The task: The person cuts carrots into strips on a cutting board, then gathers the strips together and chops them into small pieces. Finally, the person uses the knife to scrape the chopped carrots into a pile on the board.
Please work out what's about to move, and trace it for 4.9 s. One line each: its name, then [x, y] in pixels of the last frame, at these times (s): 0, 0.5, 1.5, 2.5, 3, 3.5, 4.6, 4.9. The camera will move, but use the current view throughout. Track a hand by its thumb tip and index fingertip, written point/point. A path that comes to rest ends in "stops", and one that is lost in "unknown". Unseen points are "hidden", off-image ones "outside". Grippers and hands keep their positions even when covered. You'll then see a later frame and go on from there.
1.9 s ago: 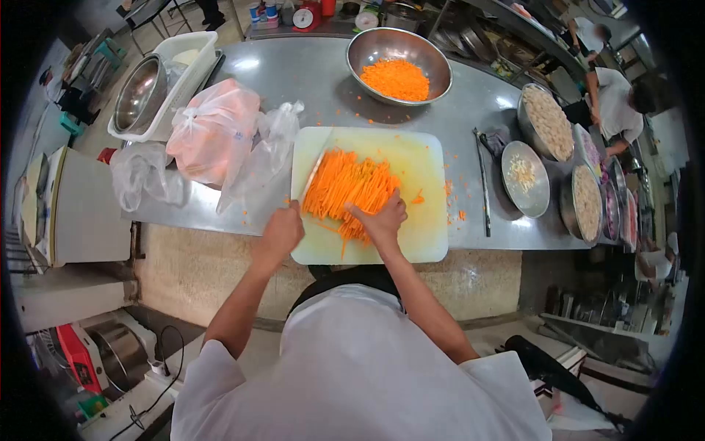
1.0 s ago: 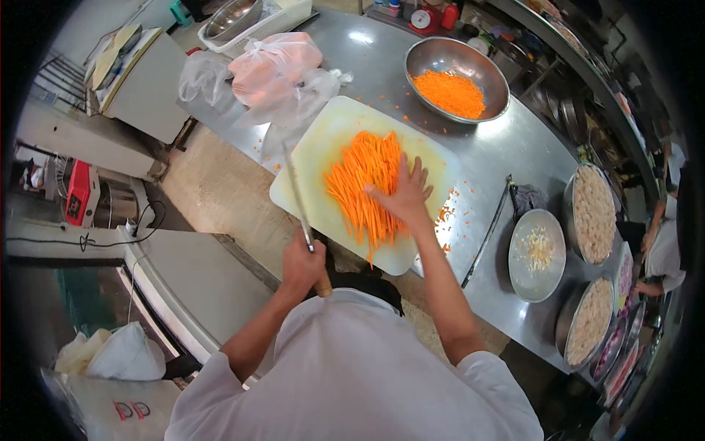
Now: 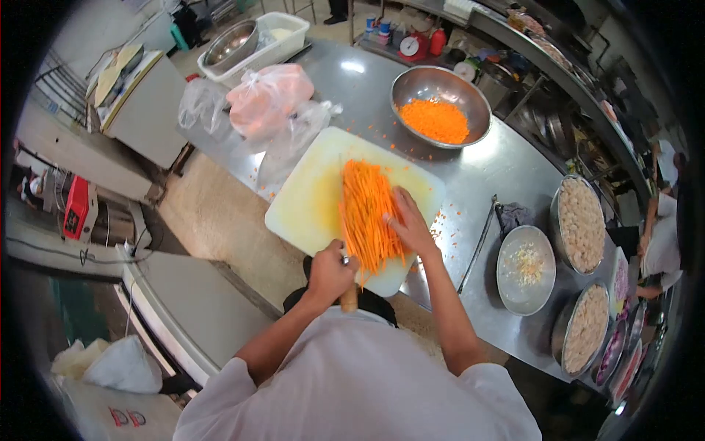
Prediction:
cleaver with wooden handle: [343, 226] [368, 162] [378, 195] [330, 214] [338, 228] [345, 221] [322, 161] [327, 160]
bunch of orange carrot strips: [370, 215] [370, 212] [366, 219] [362, 194] [362, 194] [360, 200] [371, 210] [374, 212]
left hand: [354, 255]/[345, 248] [329, 162]/[331, 156] [356, 171]/[357, 169] [305, 180]/[311, 178] [310, 193]/[315, 191] [321, 199]/[315, 189] [295, 182]/[296, 178] [299, 182]/[299, 179]
right hand: [387, 212]/[397, 185] [361, 280]/[385, 264] [356, 255]/[361, 254] [359, 218]/[363, 208] [371, 209]/[374, 207] [404, 212]/[399, 203] [339, 174]/[343, 166] [337, 177]/[342, 168]

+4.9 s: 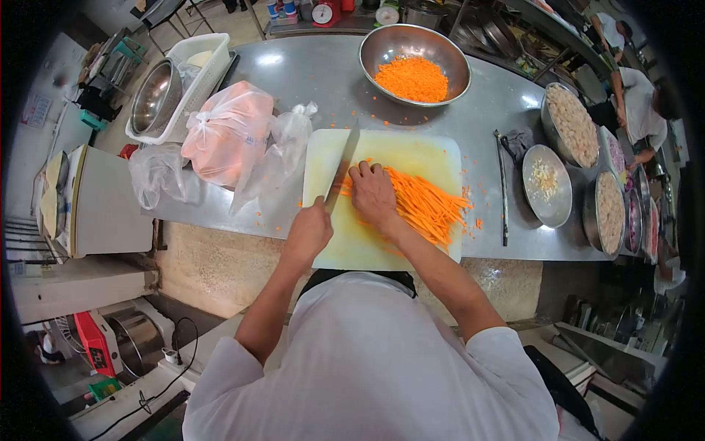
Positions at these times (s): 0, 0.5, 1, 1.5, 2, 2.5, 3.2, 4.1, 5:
cleaver with wooden handle: [342, 171] [345, 174] [350, 170] [352, 167] [339, 168] [345, 175] [354, 176] [358, 173] [341, 178]
left hand: [324, 209]/[321, 204] [328, 210]/[325, 209] [332, 208]/[328, 203] [340, 207]/[336, 206] [323, 215]/[319, 209] [323, 216]/[321, 204] [330, 225]/[329, 209] [344, 213]/[338, 203] [321, 221]/[319, 208]
right hand: [357, 182]/[357, 172] [359, 181]/[358, 170] [358, 183]/[358, 171] [357, 184]/[359, 174] [363, 159]/[365, 156] [367, 173]/[371, 166] [368, 180]/[368, 171] [369, 183]/[370, 175] [375, 167]/[372, 163]

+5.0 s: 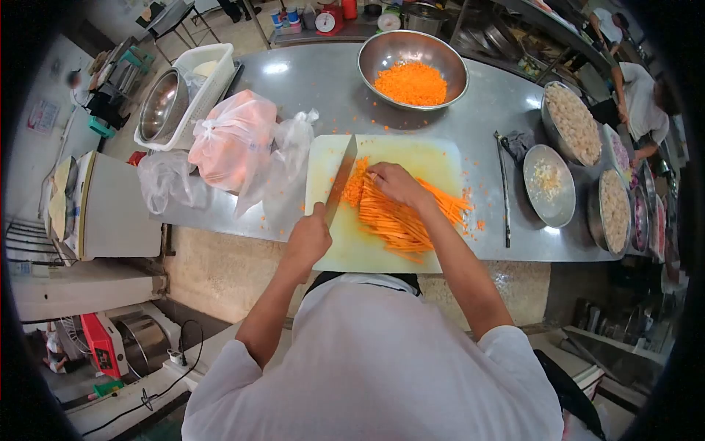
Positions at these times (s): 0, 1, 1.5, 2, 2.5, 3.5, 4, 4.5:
cleaver with wooden handle: [340, 182] [365, 180] [372, 175] [362, 192] [361, 171] [364, 182] [368, 174] [353, 176]
left hand: [321, 224]/[319, 211] [338, 225]/[337, 211] [346, 224]/[345, 210] [343, 246]/[342, 230] [340, 218]/[338, 205] [356, 233]/[351, 219] [365, 224]/[359, 213] [343, 223]/[337, 211]
right hand: [375, 170]/[371, 167] [378, 186]/[378, 177] [377, 185]/[378, 177] [379, 185]/[378, 175] [380, 187]/[379, 175] [381, 200]/[375, 190] [381, 197]/[376, 187] [381, 228]/[377, 219]

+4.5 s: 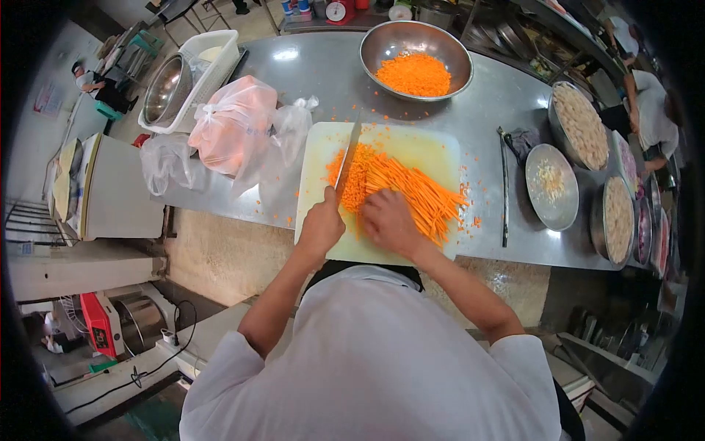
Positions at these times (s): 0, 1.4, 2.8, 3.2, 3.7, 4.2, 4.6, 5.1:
cleaver with wooden handle: [347, 163] [381, 154] [378, 166] [382, 158] [378, 169] [362, 162] [370, 180] [372, 177]
bunch of orange carrot strips: [410, 195] [411, 207] [414, 207] stops
left hand: [334, 210]/[329, 198] [348, 195]/[352, 182] [347, 215]/[348, 202] [354, 201]/[356, 189] [357, 213]/[352, 205] [336, 211]/[336, 199] [356, 231]/[352, 222] [357, 221]/[353, 214]
right hand: [372, 217]/[368, 208] [382, 178]/[383, 166] [384, 179]/[385, 170] [385, 180]/[385, 172] [385, 177]/[386, 171] [387, 189]/[387, 179] [382, 196]/[380, 185] [382, 193]/[379, 184]

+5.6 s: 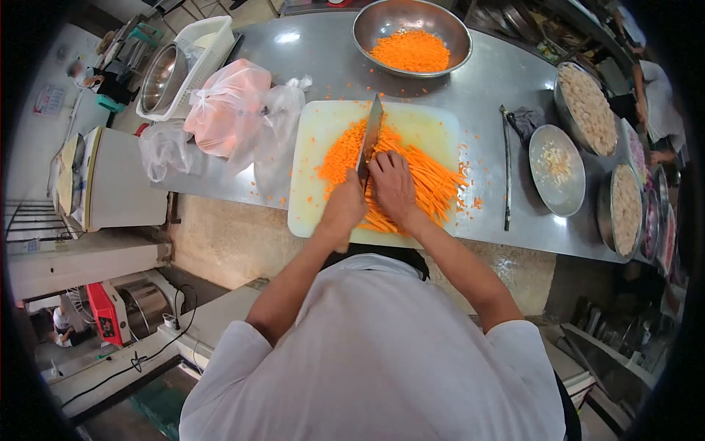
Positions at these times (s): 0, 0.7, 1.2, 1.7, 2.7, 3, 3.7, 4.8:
cleaver with wooden handle: [368, 142] [341, 139] [330, 139] [290, 130] [383, 143] [385, 144] [385, 142] [365, 130]
left hand: [355, 194]/[351, 183] [323, 183]/[319, 176] [318, 182]/[310, 177] [284, 164]/[281, 168] [359, 172]/[350, 178] [361, 175]/[352, 180] [363, 178]/[351, 189] [341, 171]/[333, 182]
right hand: [377, 174]/[375, 164] [371, 224]/[365, 216] [353, 203]/[355, 199] [402, 170]/[404, 169] [387, 157]/[389, 149] [388, 157]/[390, 149] [389, 156]/[392, 150] [405, 136]/[405, 128]

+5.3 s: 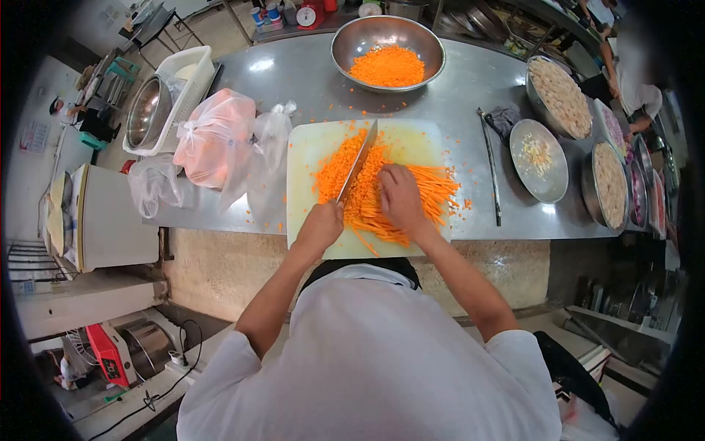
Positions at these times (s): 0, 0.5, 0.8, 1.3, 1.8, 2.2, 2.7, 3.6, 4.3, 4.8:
cleaver with wooden handle: [357, 164] [362, 185] [364, 179] [373, 160] [357, 162] [346, 159] [324, 167] [298, 181] [378, 164] [381, 176]
left hand: [341, 203]/[334, 214] [350, 226]/[342, 239] [357, 220]/[349, 231] [367, 201]/[359, 213] [347, 202]/[341, 215] [334, 196]/[329, 210] [313, 203]/[309, 212] [294, 225]/[291, 232] [359, 203]/[354, 211] [360, 219]/[355, 225]
right hand: [384, 187]/[383, 173] [377, 193]/[377, 183] [376, 193]/[376, 182] [377, 193]/[377, 183] [383, 194]/[381, 184] [388, 208]/[384, 195] [380, 237]/[379, 233] [392, 167]/[389, 156] [388, 178]/[391, 171] [390, 179]/[391, 171]

